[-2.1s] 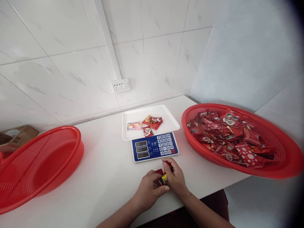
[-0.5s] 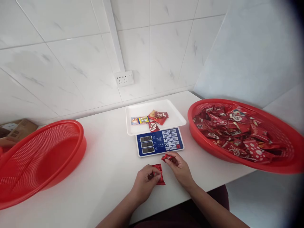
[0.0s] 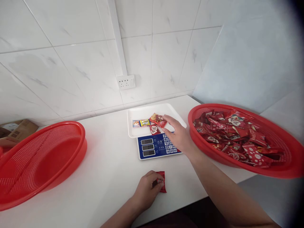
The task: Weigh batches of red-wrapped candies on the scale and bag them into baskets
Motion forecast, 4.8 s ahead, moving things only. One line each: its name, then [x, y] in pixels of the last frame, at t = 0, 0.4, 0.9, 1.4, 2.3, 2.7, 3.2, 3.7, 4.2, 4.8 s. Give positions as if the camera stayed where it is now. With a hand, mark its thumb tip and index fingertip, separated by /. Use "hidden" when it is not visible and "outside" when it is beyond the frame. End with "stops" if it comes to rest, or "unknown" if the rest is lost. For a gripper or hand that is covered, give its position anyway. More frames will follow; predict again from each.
yellow wrapped candy: [145, 123] [145, 123] [145, 123] [145, 123] [145, 123] [145, 123] [145, 123] [138, 119] [113, 134] [113, 134]
small red candy: [161, 124] [161, 130] [161, 130] [161, 130] [161, 130] [161, 130] [161, 130] [161, 130] hidden hidden
red plastic basket: [42, 163] [42, 163] [42, 163] [42, 163] [35, 169] [75, 152] [88, 139] stops
left hand: [160, 184]/[165, 182] [162, 186]/[167, 184] [162, 184]/[166, 182] [161, 179]/[165, 177] [72, 171]/[63, 163] [105, 164]/[100, 154] [146, 127]/[145, 119] [136, 120]/[138, 115] [164, 131]/[160, 115] [166, 121]/[161, 113]
right hand: [165, 127]/[163, 117] [171, 163]/[168, 161] [168, 167]/[164, 165] [166, 176]/[161, 168] [169, 178]/[165, 173] [168, 178]/[164, 173] [168, 176]/[163, 172] stops

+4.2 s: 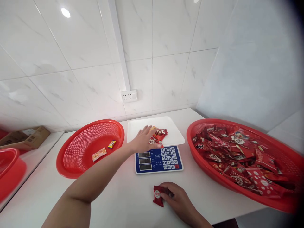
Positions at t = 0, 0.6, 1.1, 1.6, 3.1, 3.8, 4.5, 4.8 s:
red candy with round logo: [158, 195] [159, 195] [159, 194] [159, 195] [158, 195] [159, 195] [158, 147] [138, 124]
bunch of red snack packets: [159, 135] [158, 131] [150, 129] [154, 132] [154, 143] [148, 137] [88, 152] [88, 152]
left hand: [160, 146]/[157, 129] [164, 135]/[160, 127] [148, 124]/[147, 122] [157, 134]/[155, 127] [150, 150]/[158, 136] [142, 142]/[151, 125] [113, 164]/[113, 151] [96, 163]/[100, 155]
right hand: [162, 193]/[158, 188] [163, 193]/[159, 188] [163, 193]/[158, 187] [163, 192]/[159, 187] [163, 193]/[158, 188] [163, 192]/[159, 188] [163, 146]/[161, 142] [173, 142]/[173, 129]

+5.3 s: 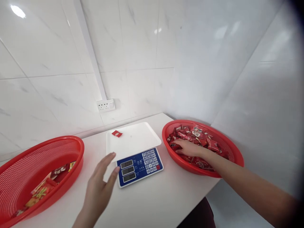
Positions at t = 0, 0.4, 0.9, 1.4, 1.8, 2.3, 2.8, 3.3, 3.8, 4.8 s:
left hand: [117, 166]/[114, 154] [140, 165]/[140, 154] [127, 161]/[126, 151] [128, 161]/[128, 153] [128, 163]/[129, 153] [128, 162]/[130, 154] [127, 163]/[130, 156] [133, 163]/[135, 156] [135, 164]/[137, 156] [132, 165]/[135, 158]

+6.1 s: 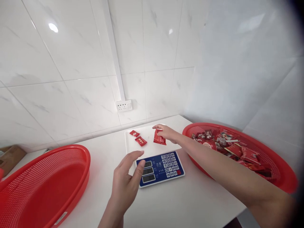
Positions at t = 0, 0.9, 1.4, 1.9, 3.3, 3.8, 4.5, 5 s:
square red packet with gold stripe: [160, 137] [160, 146] stops
dark red candy with white label: hidden hidden hidden hidden [215, 127] [207, 123] [160, 129] [154, 132]
left hand: [142, 162]/[143, 154] [131, 159]/[130, 153] [144, 161]/[142, 155] [147, 161]/[145, 156] [151, 163]/[151, 158] [148, 163]/[150, 157] [144, 157]/[142, 147] [137, 151]/[126, 137]
right hand: [156, 135]/[152, 129] [190, 131]/[186, 130] [208, 151]/[207, 150] [198, 140]/[198, 135] [211, 133]/[213, 135] [202, 130]/[205, 133] [158, 136]/[163, 139] [150, 136]/[151, 139]

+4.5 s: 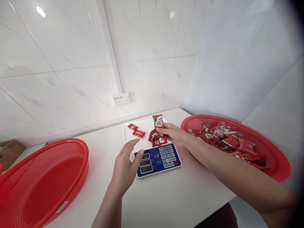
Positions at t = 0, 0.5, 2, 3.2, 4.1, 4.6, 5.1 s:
red candy with round logo: [133, 127] [133, 127] [133, 127] [146, 128] [146, 129] [146, 129] hidden
red candy with yellow lettering: [139, 134] [139, 134] [139, 134] [145, 138] [94, 138] [73, 175] [73, 175]
dark red candy with white label: [158, 122] [151, 125] [178, 190] [177, 191] [176, 191] stops
small dark red candy: [153, 135] [148, 136] [148, 136] [148, 136] [148, 136] [148, 136] [146, 133]
left hand: [141, 150]/[139, 140] [134, 145]/[123, 130] [133, 134]/[128, 125] [145, 126]/[147, 126] [95, 141]/[95, 132] [146, 144]/[138, 128] [162, 141]/[158, 132]
right hand: [155, 128]/[160, 132] [148, 129]/[148, 132] [174, 191]/[170, 192] stops

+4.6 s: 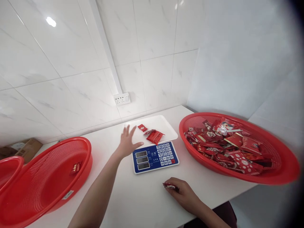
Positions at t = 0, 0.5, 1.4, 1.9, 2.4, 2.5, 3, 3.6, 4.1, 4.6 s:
square red packet with gold stripe: [155, 136] [157, 133] [144, 127] hidden hidden hidden hidden hidden hidden hidden
dark red candy with white label: [170, 186] [169, 186] [169, 185] [171, 185] [214, 134] hidden hidden hidden hidden hidden
small dark red candy: [148, 132] [145, 130] [140, 127] hidden hidden hidden hidden hidden hidden hidden
red paw-print packet: [244, 163] [244, 163] [244, 163] [244, 163] [240, 158] [239, 157] [223, 131] [225, 129] [213, 128] [153, 126]
plain red snack packet: hidden hidden hidden hidden hidden hidden [224, 139] [216, 131] [199, 130] [141, 134]
left hand: [142, 142]/[135, 127] [159, 139]/[156, 130] [142, 129]/[145, 127] unknown
right hand: [166, 186]/[163, 188] [168, 186]/[164, 188] [168, 186]/[164, 187] [169, 186]/[164, 185] [218, 149]/[214, 136] [232, 165]/[224, 143] [220, 132]/[218, 125] [217, 124]/[219, 117] [200, 125]/[201, 116] [151, 124]/[151, 117]

